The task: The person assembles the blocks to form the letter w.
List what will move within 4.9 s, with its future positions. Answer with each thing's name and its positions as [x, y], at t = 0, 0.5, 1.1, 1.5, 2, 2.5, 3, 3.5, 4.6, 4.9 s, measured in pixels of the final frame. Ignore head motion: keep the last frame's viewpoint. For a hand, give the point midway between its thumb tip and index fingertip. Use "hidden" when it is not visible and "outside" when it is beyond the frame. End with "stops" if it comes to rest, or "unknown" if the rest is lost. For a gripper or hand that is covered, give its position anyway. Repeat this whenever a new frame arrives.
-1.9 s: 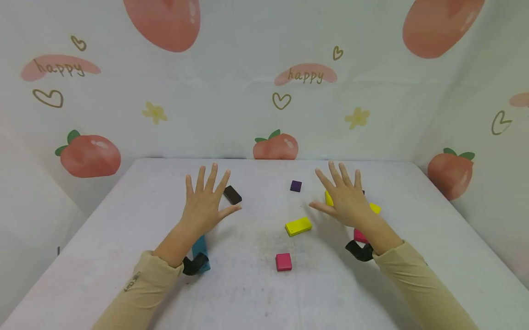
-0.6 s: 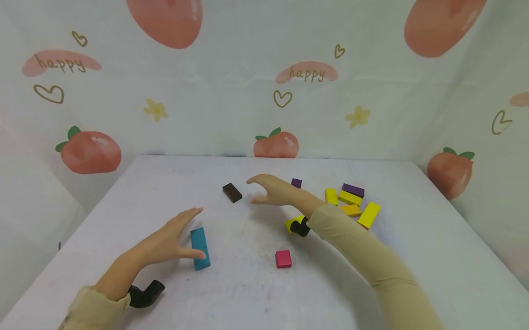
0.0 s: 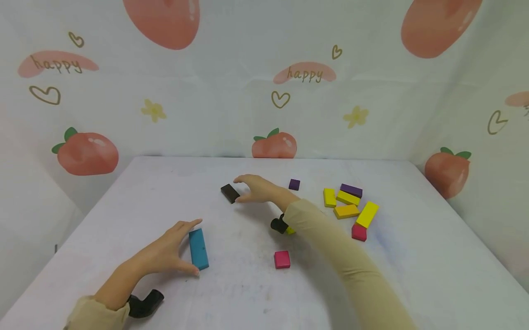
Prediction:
long blue block: [198, 248] [198, 248] [203, 244] [224, 232] [236, 225] stops
left hand: [198, 247] [197, 248] [202, 245] [221, 233] [233, 227] stops
right hand: [232, 192] [225, 192] [223, 194] [223, 193] [224, 193] [224, 193] [224, 192] [219, 193] stops

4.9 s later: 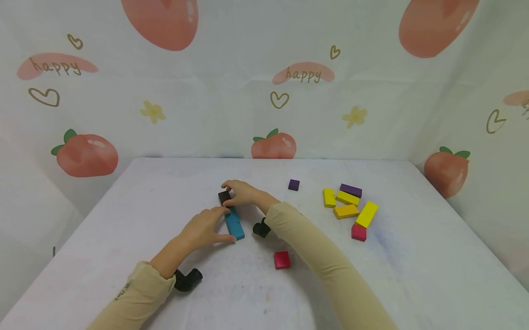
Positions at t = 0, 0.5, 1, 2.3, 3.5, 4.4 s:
right hand: [219, 196] [218, 196] [222, 196] [273, 235] [282, 262] [283, 265]

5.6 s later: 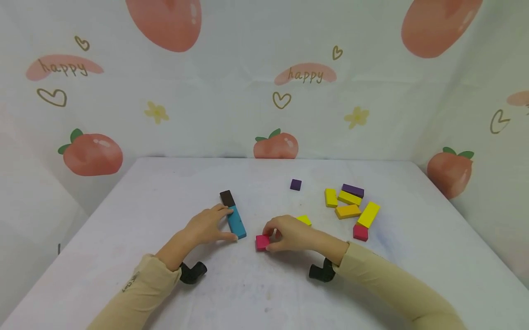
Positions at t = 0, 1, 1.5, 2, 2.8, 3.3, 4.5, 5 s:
red square block: [262, 243] [252, 240] stops
yellow rectangular block: [303, 221] [303, 221] [303, 221] [303, 221] [303, 221] [296, 224] [280, 222] [273, 222]
right hand: [262, 245] [252, 243] [252, 243] [269, 230] [296, 221] [292, 222] [274, 221] [268, 222]

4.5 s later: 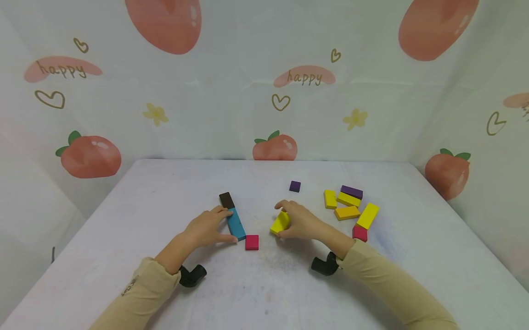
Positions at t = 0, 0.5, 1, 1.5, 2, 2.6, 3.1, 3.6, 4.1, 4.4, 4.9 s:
yellow rectangular block: [280, 224] [273, 224] [269, 225] stops
right hand: [274, 223] [267, 224] [262, 225] [260, 227] [260, 227] [274, 218] [313, 197] [326, 197] [327, 199] [326, 199] [318, 198]

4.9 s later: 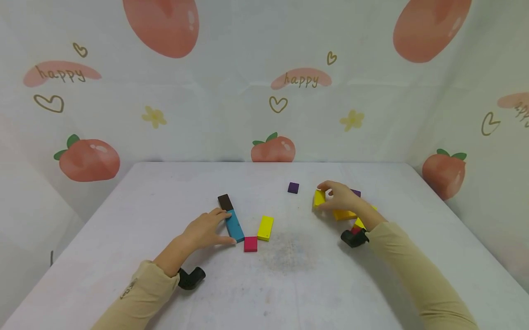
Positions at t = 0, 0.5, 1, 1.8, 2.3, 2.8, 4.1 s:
yellow rectangular block: [319, 200] [299, 203] [288, 205] [273, 206] stops
right hand: [316, 199] [296, 204] [284, 205] [268, 206] [266, 208] [265, 209] [270, 204]

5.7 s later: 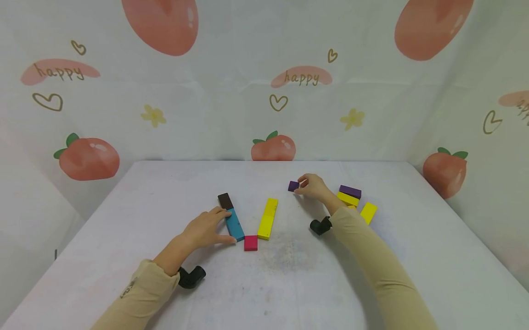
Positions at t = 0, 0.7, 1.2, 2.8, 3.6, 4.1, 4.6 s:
small purple square block: [293, 186] [294, 186] [293, 189] [283, 196] stops
right hand: [294, 187] [295, 187] [294, 189] [284, 198] [287, 195] [308, 192] [332, 200]

